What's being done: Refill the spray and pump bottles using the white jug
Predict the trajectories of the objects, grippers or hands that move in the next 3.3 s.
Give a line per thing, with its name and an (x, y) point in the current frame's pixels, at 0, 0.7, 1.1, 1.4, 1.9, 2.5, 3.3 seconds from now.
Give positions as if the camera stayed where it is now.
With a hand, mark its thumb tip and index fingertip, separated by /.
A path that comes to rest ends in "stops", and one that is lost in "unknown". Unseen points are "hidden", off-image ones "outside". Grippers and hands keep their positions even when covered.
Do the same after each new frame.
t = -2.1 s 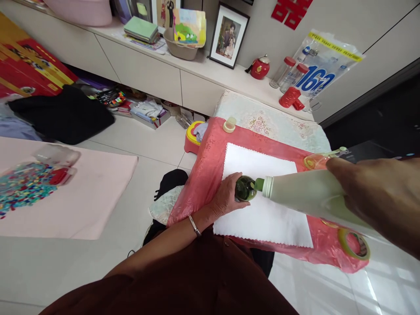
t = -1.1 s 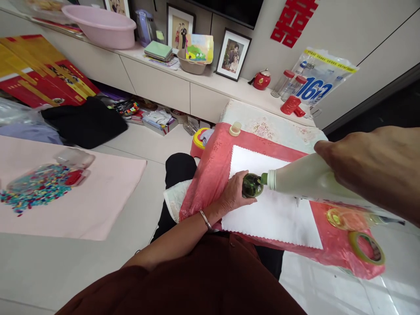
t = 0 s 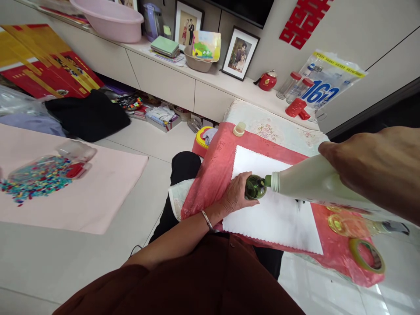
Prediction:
white detergent jug with green spout: (322, 183) (332, 183) (368, 161) (339, 131) (297, 141) stops
black pump head with tube: hidden hidden (300, 197) (300, 197) (300, 197) (300, 197) (309, 188)
right hand: (358, 183)/(347, 170) (326, 181)/(357, 170) (383, 138)/(402, 132) (355, 138)/(356, 137) (303, 144)/(304, 147) (307, 168)/(310, 164) (311, 188)/(300, 186)

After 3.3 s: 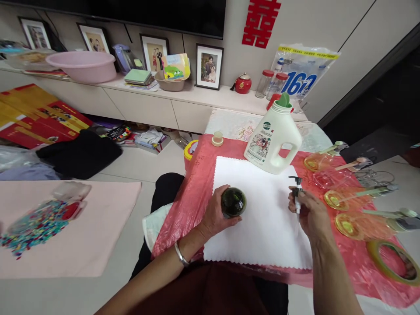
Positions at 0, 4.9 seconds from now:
black pump head with tube: (297, 192) (238, 195)
right hand: (297, 192)/(289, 189) (233, 200)/(255, 171)

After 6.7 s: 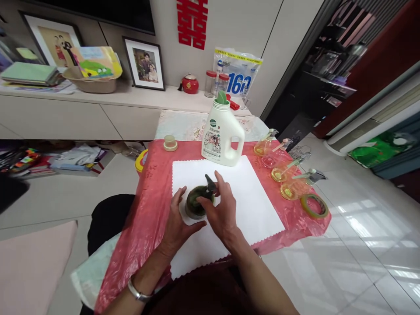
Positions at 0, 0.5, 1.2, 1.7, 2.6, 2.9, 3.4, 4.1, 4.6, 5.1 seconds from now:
dark green bottle: (198, 202) (266, 200) (286, 203) stops
black pump head with tube: (209, 186) (286, 189) (306, 195) stops
left hand: (205, 219)/(182, 190) (199, 211)/(191, 193) (197, 210)/(194, 197) (197, 210)/(195, 198) (196, 210)/(198, 201) (196, 210)/(198, 203) (197, 213)/(197, 191) (178, 216)/(177, 191) (186, 219)/(187, 192) (169, 185)/(165, 175)
right hand: (203, 197)/(214, 172) (275, 195)/(286, 179) (297, 198)/(303, 191) (300, 199)/(301, 193) (245, 217)/(242, 209) (210, 216)/(205, 210) (210, 213)/(211, 203) (211, 214)/(222, 189) (210, 216)/(221, 189) (192, 263)/(179, 258)

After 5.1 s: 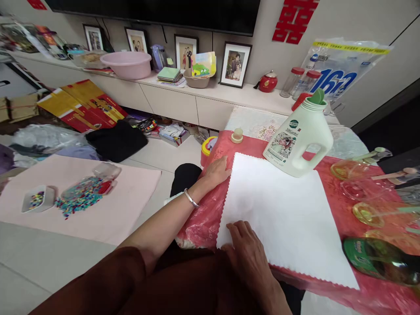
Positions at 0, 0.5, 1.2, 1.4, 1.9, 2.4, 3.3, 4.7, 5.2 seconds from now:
black pump head with tube: (413, 270) (413, 270) (413, 270) (413, 270) (413, 270) (413, 270) (413, 270) (413, 270) (412, 260)
left hand: (229, 171)/(228, 161) (229, 164)/(230, 160) (235, 162)/(235, 151) (252, 167)/(254, 162) (257, 197)/(263, 171) (248, 198)/(261, 178) (253, 194)/(259, 176) (253, 175)/(252, 165) (252, 173)/(251, 163)
right hand: (233, 244)/(226, 233) (233, 234)/(229, 238) (228, 231)/(225, 235) (227, 231)/(224, 235) (278, 217)/(290, 198) (286, 217)/(305, 193) (319, 170)/(330, 160) (348, 232)/(359, 224) (354, 243)/outside

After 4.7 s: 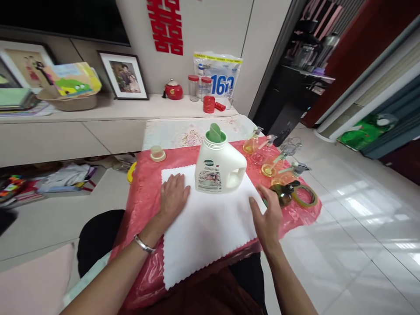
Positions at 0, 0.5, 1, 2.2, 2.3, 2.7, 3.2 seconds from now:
dark green bottle: (280, 194) (278, 196) hidden (216, 226) (216, 224) (218, 222) (262, 167)
black pump head with tube: (292, 186) (290, 187) hidden (204, 203) (205, 204) (173, 189) (170, 183)
left hand: (187, 186)/(184, 176) (185, 185)/(182, 175) (213, 206)/(219, 196) (217, 224)/(211, 208) (220, 222)/(208, 209) (188, 191)/(182, 186) (174, 182)/(177, 184)
right hand: (255, 196)/(260, 186) (266, 197)/(299, 190) unknown

